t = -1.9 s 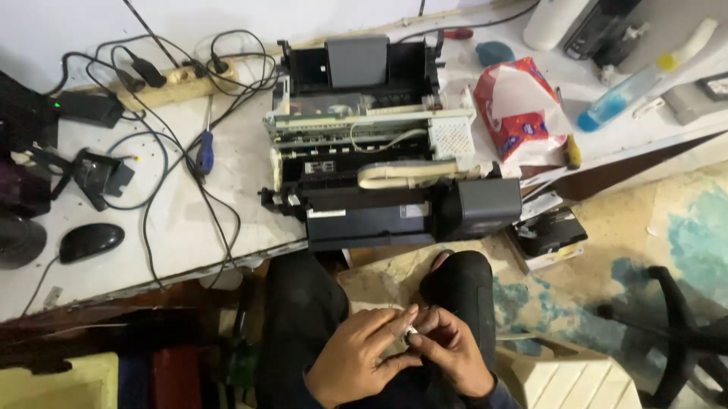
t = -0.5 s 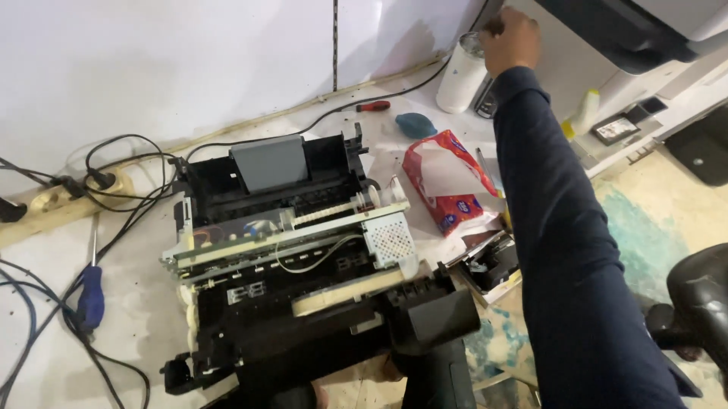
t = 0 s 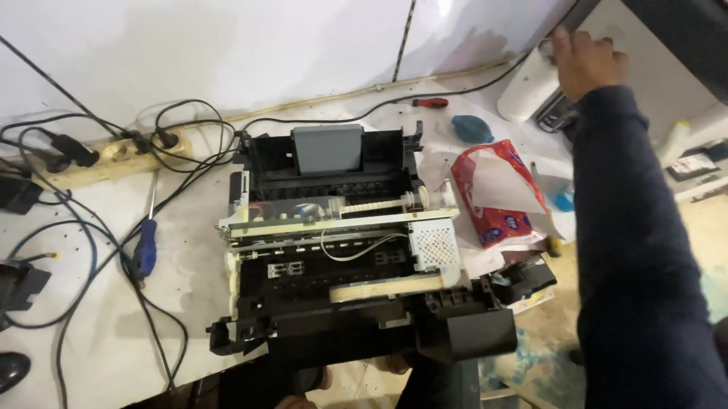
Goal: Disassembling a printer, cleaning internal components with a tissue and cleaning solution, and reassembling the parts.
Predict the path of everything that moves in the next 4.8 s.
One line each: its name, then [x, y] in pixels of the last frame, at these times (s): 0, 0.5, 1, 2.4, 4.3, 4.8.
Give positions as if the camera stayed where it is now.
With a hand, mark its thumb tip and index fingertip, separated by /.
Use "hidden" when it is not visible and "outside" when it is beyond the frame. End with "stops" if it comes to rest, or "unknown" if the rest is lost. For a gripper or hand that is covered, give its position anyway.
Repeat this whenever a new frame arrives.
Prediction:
spray bottle of blue cleaner: [657, 153] [657, 153] [657, 153] [559, 55] hidden hidden
white cleaning tissue: [500, 187] [500, 187] [495, 150] outside [331, 101] [391, 92]
right hand: [561, 51]/[562, 30] [521, 203]/[535, 174] [518, 170]/[511, 147] [526, 60]/[537, 44] unknown

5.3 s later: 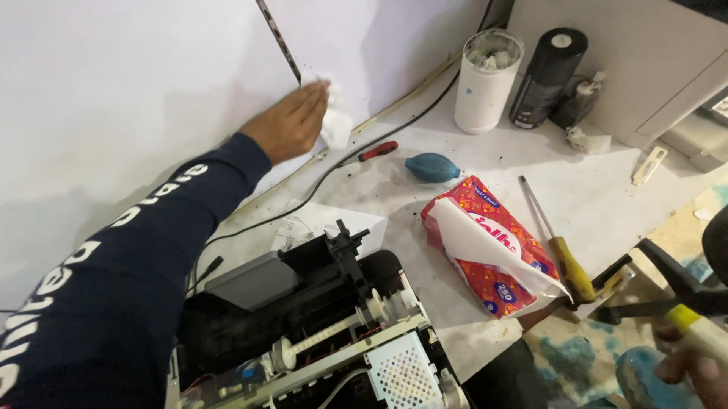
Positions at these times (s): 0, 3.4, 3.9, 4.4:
spray bottle of blue cleaner: [671, 358] outside [647, 208] [622, 233]
white cleaning tissue: [331, 116] [238, 206] hidden hidden
left hand: [316, 109]/[327, 96] [217, 233]/[234, 217] unknown
right hand: [704, 353]/[664, 358] outside [657, 161]/[670, 134] outside

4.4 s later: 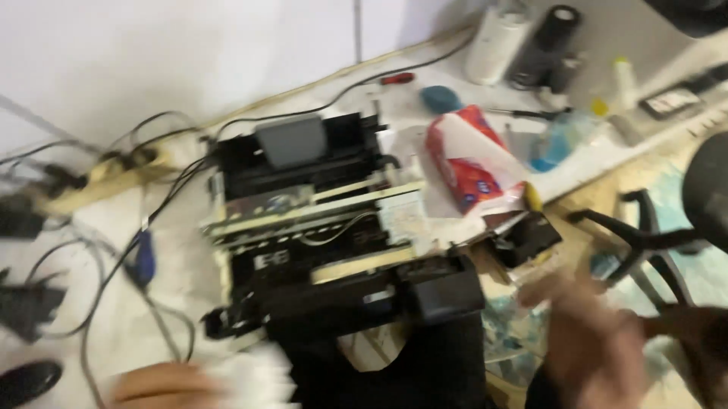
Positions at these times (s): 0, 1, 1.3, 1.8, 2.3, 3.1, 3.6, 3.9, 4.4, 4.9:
open black printer chassis: [328, 233] [331, 223] [340, 217] [321, 264] [317, 285] [305, 254] [343, 211] [329, 187] [314, 192] [310, 177]
white cleaning tissue: hidden hidden [408, 342] hidden hidden hidden hidden hidden [482, 227] [294, 218]
right hand: [556, 341]/[551, 308] [422, 327]/[452, 312] [419, 316]/[416, 324] [451, 289]/[449, 235] [515, 231]/[494, 241] [381, 402]/[418, 314] [445, 199]/[449, 167] [418, 152]/[432, 138] [500, 209]/[480, 169] [310, 210]/[286, 194]

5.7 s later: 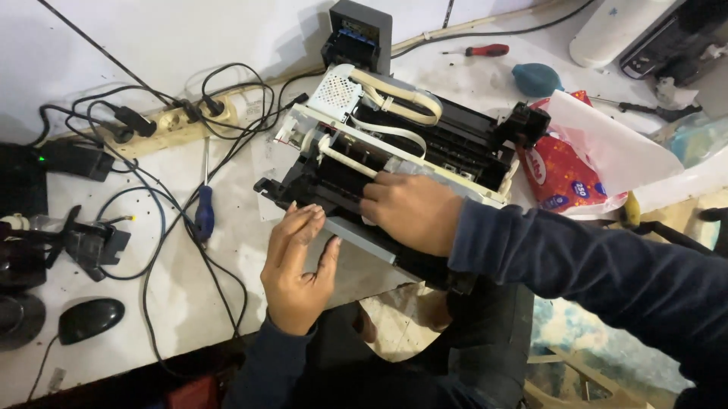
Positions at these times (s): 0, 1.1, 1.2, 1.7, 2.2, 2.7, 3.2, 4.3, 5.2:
open black printer chassis: [398, 161] [390, 169] [386, 166] [382, 168] [384, 163] [387, 165] [389, 166] stops
white cleaning tissue: [369, 218] [303, 168] [297, 164] [423, 158] [397, 233] [420, 244] [448, 257] [512, 319] [504, 298]
left hand: [339, 234]/[324, 217] [341, 242]/[320, 221] [338, 243]/[318, 222] [342, 253]/[321, 223] [366, 258]/[350, 220] [363, 256]/[350, 219] [364, 258]/[351, 222] [346, 272]/[313, 229] outside
right hand: [366, 210]/[375, 214] [318, 171]/[320, 169] [302, 161]/[303, 155] [421, 165]/[426, 152] [411, 222]/[408, 231] [410, 244]/[420, 250] [459, 248]/[458, 254] [516, 328]/[518, 319] [485, 283]/[477, 296]

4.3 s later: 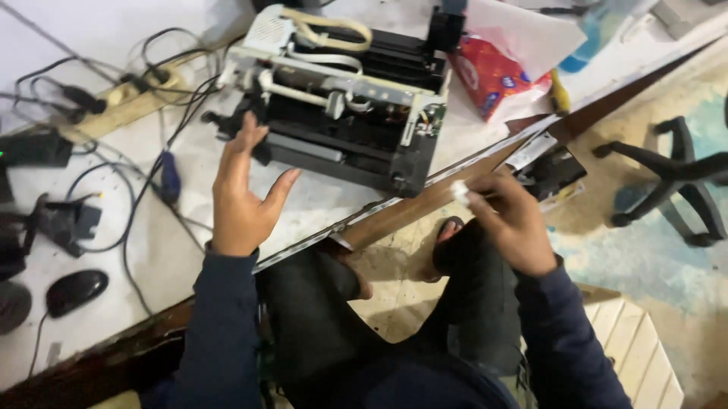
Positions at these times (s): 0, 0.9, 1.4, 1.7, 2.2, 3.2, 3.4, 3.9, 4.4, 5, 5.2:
open black printer chassis: [341, 97] [341, 97] [341, 97] [341, 97] [338, 91] [266, 64] [291, 70] [320, 109] [322, 110] stops
white cleaning tissue: [461, 193] [455, 184] [452, 179] [456, 199] [434, 212] hidden hidden hidden hidden hidden hidden
left hand: [298, 169]/[254, 122] [342, 306]/[338, 315] [383, 250]/[378, 240] [434, 177]/[408, 146] [391, 147]/[392, 134] [232, 85]/[183, 60] [262, 104]/[214, 81] [319, 175]/[303, 164] [320, 177]/[304, 167] [357, 187]/[344, 180] [366, 195]/[358, 174]
right hand: [464, 199]/[465, 192] [435, 173]/[433, 191] [444, 167]/[437, 184] [456, 181]/[441, 201] [440, 192]/[428, 205] [338, 186]/[324, 189] [357, 180]/[341, 182] [370, 196]/[375, 228] [365, 196]/[379, 229] [381, 193]/[381, 217] [388, 192]/[386, 213]

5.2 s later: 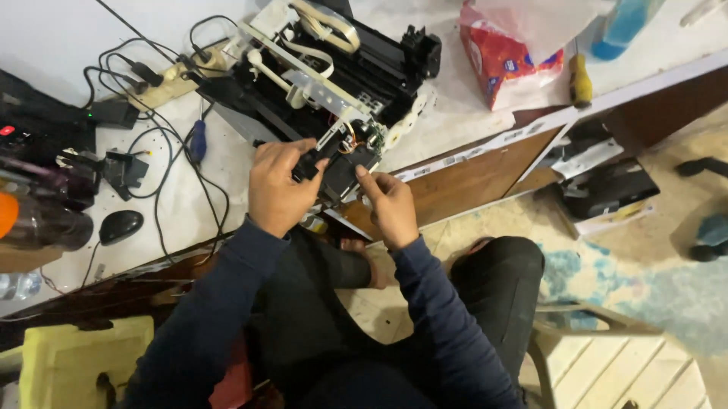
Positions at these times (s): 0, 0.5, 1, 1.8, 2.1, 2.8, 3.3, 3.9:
white cleaning tissue: hidden hidden hidden hidden [366, 207] [366, 208] [382, 224] [372, 220]
left hand: [328, 164]/[315, 141] [330, 145]/[348, 115] [336, 148]/[346, 118] [347, 151]/[346, 117] [348, 147]/[346, 118] [348, 149]/[343, 116] [341, 147]/[340, 114] [348, 160]/[337, 113]
right hand: [359, 168]/[360, 189] [361, 171]/[360, 191] [361, 170]/[360, 191] [362, 172]/[361, 192] [362, 173]/[360, 191] [364, 179]/[359, 191] [379, 191]/[367, 202] [367, 188]/[365, 210]

